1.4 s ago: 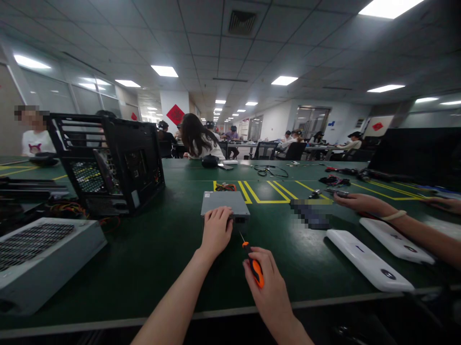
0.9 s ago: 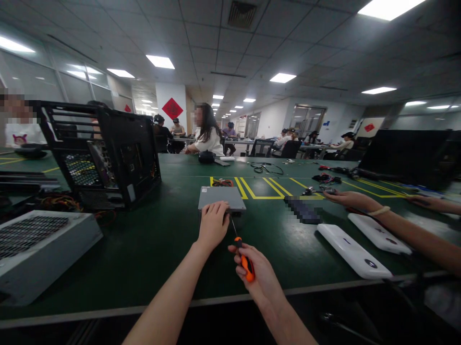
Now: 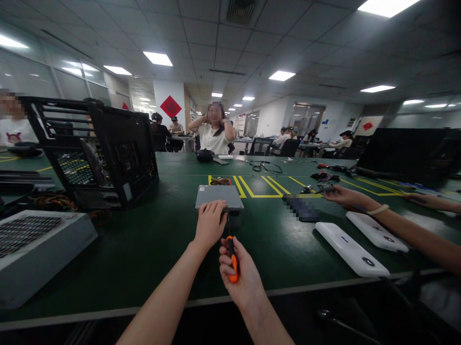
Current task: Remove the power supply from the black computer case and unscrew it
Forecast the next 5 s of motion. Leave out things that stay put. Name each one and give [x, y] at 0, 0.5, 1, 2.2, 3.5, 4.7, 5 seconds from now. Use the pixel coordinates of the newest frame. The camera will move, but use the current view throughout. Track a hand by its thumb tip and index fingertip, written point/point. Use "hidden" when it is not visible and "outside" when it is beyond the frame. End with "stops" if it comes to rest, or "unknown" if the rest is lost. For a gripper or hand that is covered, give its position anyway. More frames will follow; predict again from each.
orange and black screwdriver: [232, 253] [233, 255] [232, 254] [232, 255] [254, 267] [238, 254] [239, 253]
left hand: [224, 215]/[229, 209] [225, 215]/[229, 209] [225, 215]/[229, 209] [225, 215]/[229, 209] [225, 214]/[230, 208] [227, 221]/[229, 220] [230, 219]/[230, 222]
right hand: [232, 242]/[227, 244] [232, 240]/[230, 244] [231, 240]/[229, 244] [232, 242]/[228, 244] [251, 252]/[246, 252] [237, 240]/[232, 243] [237, 240]/[232, 242]

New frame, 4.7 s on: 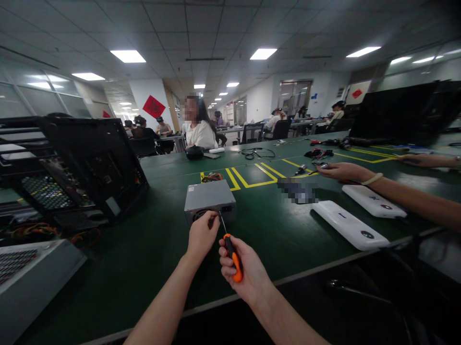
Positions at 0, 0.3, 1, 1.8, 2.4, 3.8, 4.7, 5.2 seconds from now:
left hand: [218, 218]/[221, 217] [220, 216]/[223, 218] [224, 216]/[226, 223] [224, 216]/[224, 224] [225, 217]/[227, 224] stops
right hand: [229, 237]/[223, 241] [230, 237]/[223, 240] [229, 237]/[223, 241] [227, 238]/[225, 240] [227, 239]/[220, 240] [231, 279]/[222, 260] [230, 275]/[222, 254] [230, 273]/[219, 257]

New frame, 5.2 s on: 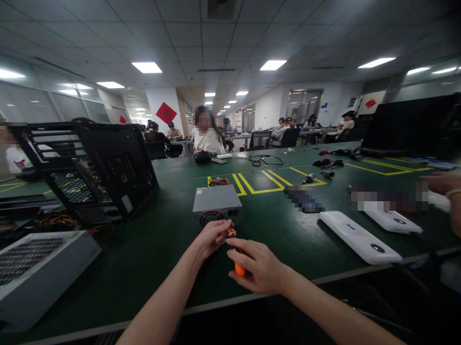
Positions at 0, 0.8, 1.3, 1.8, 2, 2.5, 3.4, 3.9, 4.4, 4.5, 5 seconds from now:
left hand: [232, 220]/[234, 228] [232, 221]/[234, 226] [232, 221]/[233, 228] [231, 219]/[232, 227] [231, 219]/[233, 226] [230, 219]/[233, 226] [231, 218]/[231, 226] [221, 217]/[222, 203] stops
right hand: [235, 274]/[225, 258] [236, 272]/[232, 253] [232, 277]/[226, 256] [231, 278]/[224, 260] [232, 273]/[229, 260] [231, 282]/[226, 263] [230, 273]/[226, 258] [232, 264]/[230, 252] [231, 285]/[225, 262] [233, 286]/[229, 260] [238, 276]/[233, 254]

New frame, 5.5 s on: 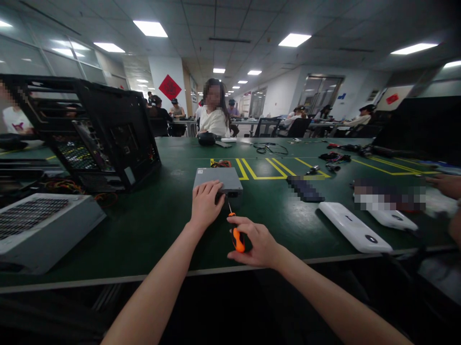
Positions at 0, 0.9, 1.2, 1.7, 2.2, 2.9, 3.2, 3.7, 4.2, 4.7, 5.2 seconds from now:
orange and black screwdriver: [236, 231] [234, 232] [235, 231] [235, 230] [232, 231] [237, 230] [239, 227] [232, 224] stops
right hand: [231, 256]/[232, 231] [229, 258]/[232, 235] [230, 255]/[229, 233] [230, 256]/[231, 234] [228, 257]/[229, 234] [236, 236]/[231, 228] [236, 232]/[235, 224] [225, 214]/[228, 216] [227, 213]/[225, 215] stops

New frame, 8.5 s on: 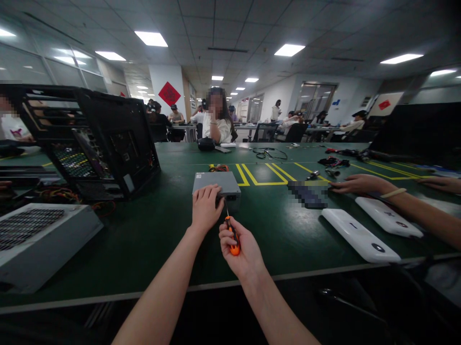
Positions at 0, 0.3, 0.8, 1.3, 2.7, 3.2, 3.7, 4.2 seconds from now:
orange and black screwdriver: [231, 233] [231, 234] [229, 233] [232, 232] [242, 224] [239, 223] [237, 223] [235, 227]
left hand: [222, 199]/[223, 189] [222, 199]/[223, 189] [222, 199]/[223, 189] [222, 199]/[223, 189] [226, 205]/[233, 202] [224, 200]/[229, 187] stops
right hand: [230, 220]/[229, 220] [231, 219]/[227, 219] [230, 219]/[227, 221] [231, 219]/[229, 220] [236, 226]/[229, 223] [241, 248]/[231, 229] [238, 253]/[232, 226] [235, 254]/[231, 229]

